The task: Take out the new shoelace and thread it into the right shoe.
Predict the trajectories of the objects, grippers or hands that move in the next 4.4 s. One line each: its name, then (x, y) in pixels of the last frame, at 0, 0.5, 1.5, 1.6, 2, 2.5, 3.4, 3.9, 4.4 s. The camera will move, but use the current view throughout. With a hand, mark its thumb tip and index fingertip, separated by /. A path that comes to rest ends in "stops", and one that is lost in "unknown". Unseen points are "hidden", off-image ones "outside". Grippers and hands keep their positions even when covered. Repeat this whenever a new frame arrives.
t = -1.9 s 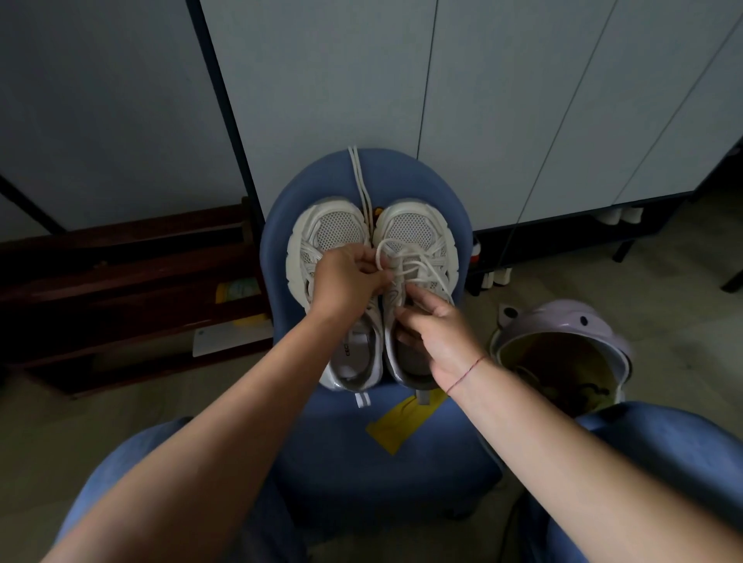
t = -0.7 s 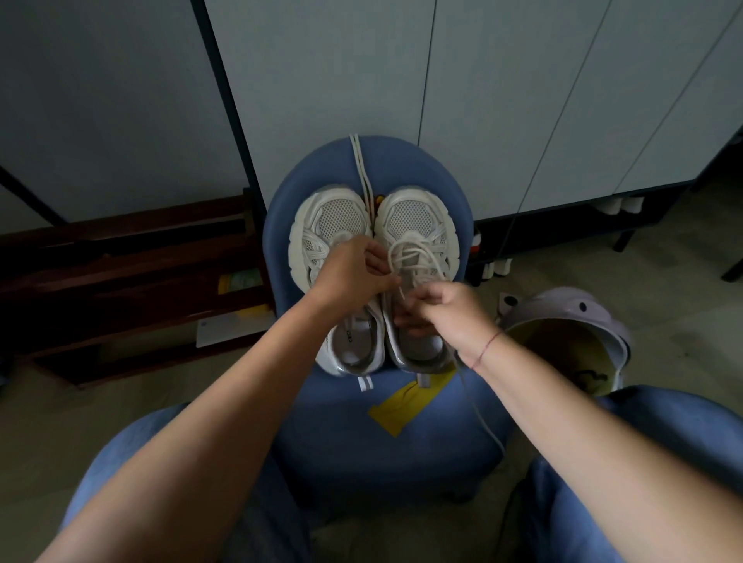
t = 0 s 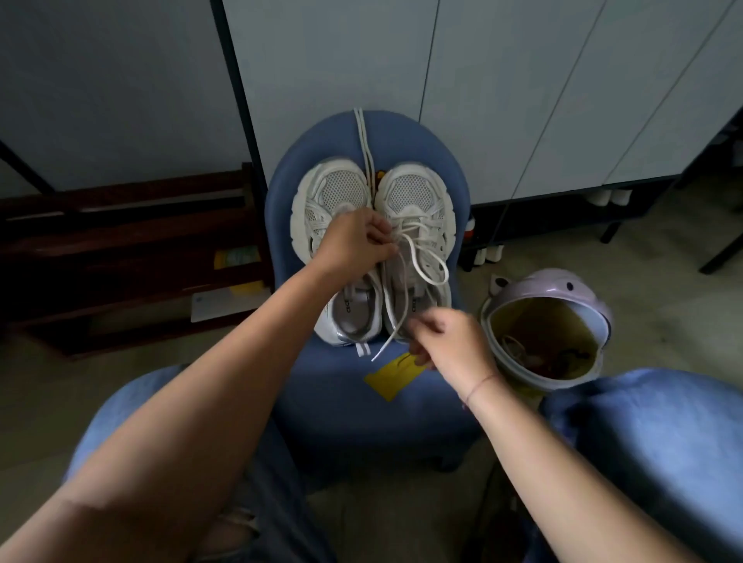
white shoelace: (418, 251) (405, 257) (401, 254) (401, 254) (407, 257) (431, 278) (424, 273) (411, 245) (411, 239)
left hand: (392, 251)/(385, 231) (391, 255)/(387, 237) (394, 258)/(387, 237) (394, 258)/(387, 237) (411, 251)/(405, 236) (419, 254)/(403, 277) (408, 266)/(406, 281) (396, 237)/(402, 256) (396, 237)/(400, 254)
right hand: (410, 318)/(403, 330) (390, 357)/(388, 362) (393, 372)/(393, 379) (387, 395)/(391, 407) (400, 356)/(396, 368) (472, 310)/(461, 320) (450, 279)/(447, 289) (425, 295)/(420, 296) (416, 276)/(409, 271)

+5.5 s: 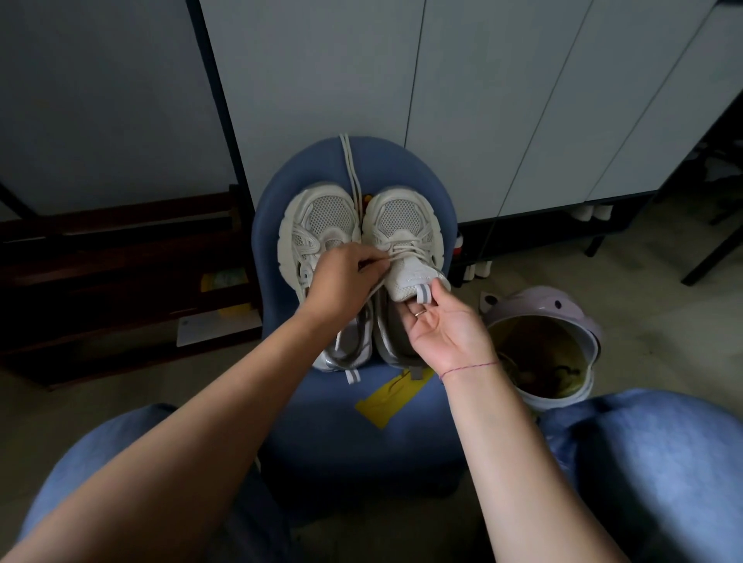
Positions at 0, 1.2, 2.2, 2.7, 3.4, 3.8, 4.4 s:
left hand: (386, 258)/(389, 256) (395, 255)/(397, 253) (394, 259)/(384, 239) (386, 246)/(385, 253) (392, 264)/(423, 281) (386, 268)/(419, 280) (412, 282)/(421, 287)
right hand: (425, 276)/(410, 272) (424, 275)/(407, 272) (413, 276)/(397, 271) (423, 271)/(405, 272) (422, 258)/(418, 254) (410, 259)/(410, 255) (414, 259)/(412, 249)

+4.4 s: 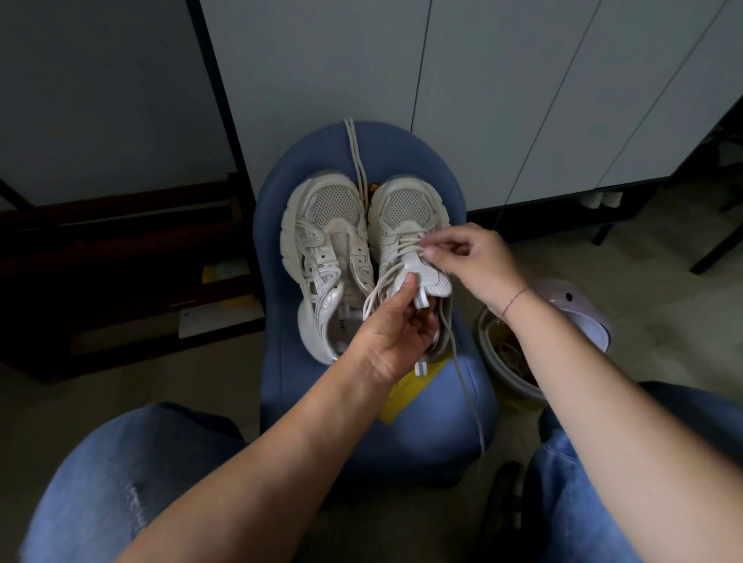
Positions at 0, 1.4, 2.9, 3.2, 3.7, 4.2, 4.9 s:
white shoelace: (407, 246) (423, 251) (442, 276) (457, 310) (449, 309) (448, 296) (437, 251)
left hand: (421, 276)/(430, 282) (422, 280)/(426, 288) (422, 296)/(437, 317) (455, 342)/(465, 361) (439, 328)/(453, 350) (438, 318)/(450, 342) (417, 274)/(431, 285)
right hand: (423, 251)/(421, 241) (477, 230)/(473, 242) (439, 373)/(446, 384) (470, 330)/(462, 330) (447, 331)/(443, 327) (450, 331)/(433, 307) (449, 247)/(440, 245)

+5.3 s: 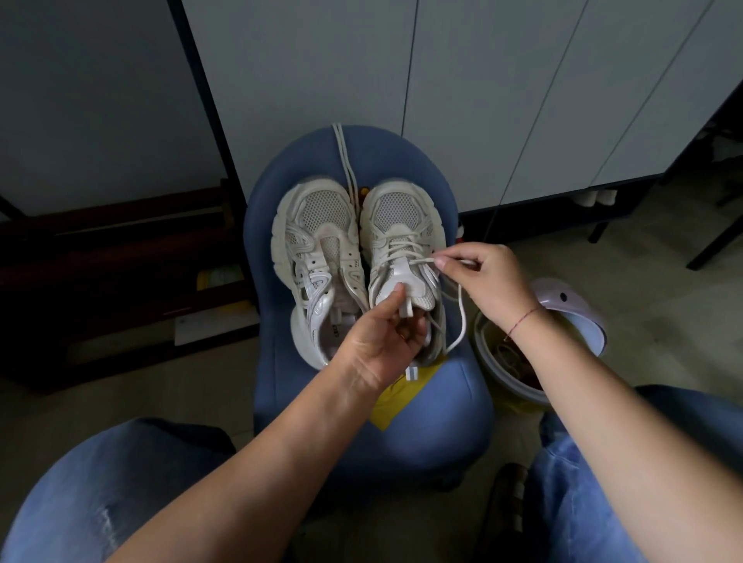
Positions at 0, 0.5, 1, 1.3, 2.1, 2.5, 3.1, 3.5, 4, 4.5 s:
white shoelace: (418, 258) (416, 256) (408, 248) (414, 255) (418, 259) (417, 255) (420, 255) (412, 252) (413, 252) (399, 257)
left hand: (410, 285)/(419, 292) (410, 285)/(419, 290) (410, 285)/(419, 290) (409, 285)/(419, 292) (387, 269)/(399, 310) (394, 269)/(395, 246) (402, 269)/(401, 258) (374, 251)/(375, 253) (394, 264)/(391, 236) (311, 229)/(318, 236)
right hand: (435, 259)/(428, 254) (426, 258)/(429, 259) (409, 265)/(410, 266) (425, 263)/(426, 260) (412, 296)/(390, 294) (423, 282)/(394, 267) (434, 289)/(404, 281) (430, 289)/(403, 284) (422, 288)/(397, 281) (423, 288)/(401, 286)

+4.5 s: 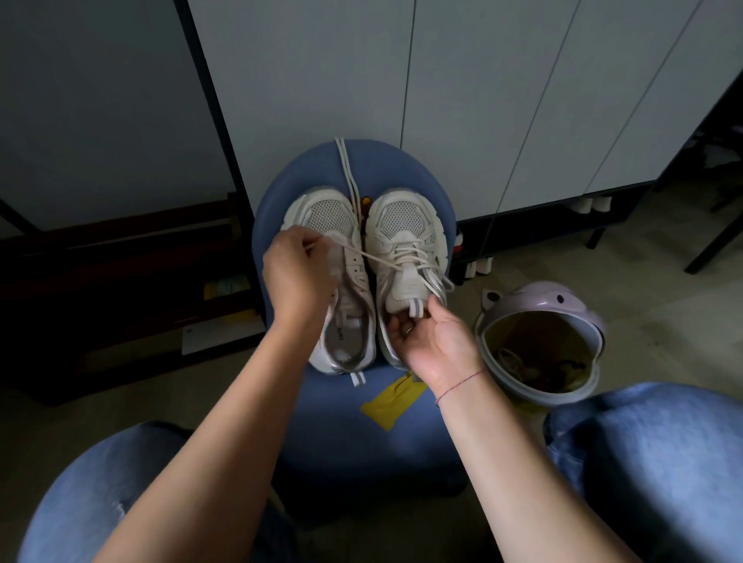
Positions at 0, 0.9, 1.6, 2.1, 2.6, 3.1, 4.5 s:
left hand: (317, 236)/(323, 243) (361, 253)/(359, 256) (389, 270)/(384, 255) (366, 247)/(352, 270) (371, 247)/(376, 273) (383, 240)/(396, 260) (376, 261)/(373, 263)
right hand: (424, 291)/(403, 289) (408, 294)/(402, 294) (413, 294)/(408, 297) (408, 297)/(403, 318) (393, 309)/(406, 333) (424, 233)/(421, 236) (369, 280)/(368, 285)

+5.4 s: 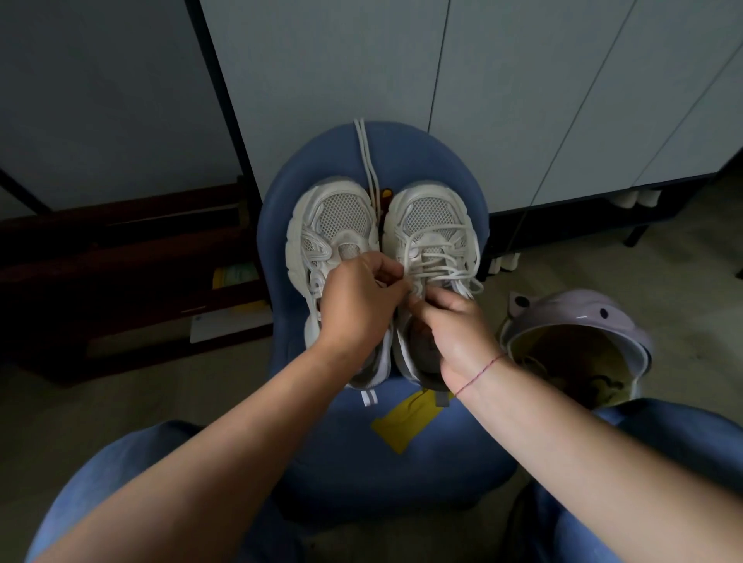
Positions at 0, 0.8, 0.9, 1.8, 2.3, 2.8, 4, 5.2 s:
white shoelace: (430, 261) (427, 266) (425, 265) (425, 267) (413, 279) (417, 279) (429, 274) (456, 282)
left hand: (408, 276)/(403, 273) (405, 283)/(397, 277) (402, 279)/(395, 272) (403, 279)/(398, 266) (401, 279)/(398, 266) (398, 281)/(399, 267) (414, 283)/(404, 274) (447, 314)/(461, 344)
right hand: (403, 295)/(395, 284) (407, 310)/(403, 320) (401, 338)/(398, 352) (412, 334)/(407, 347) (392, 378)/(393, 390) (397, 307)/(396, 327) (465, 291)/(462, 268) (489, 265)/(490, 274)

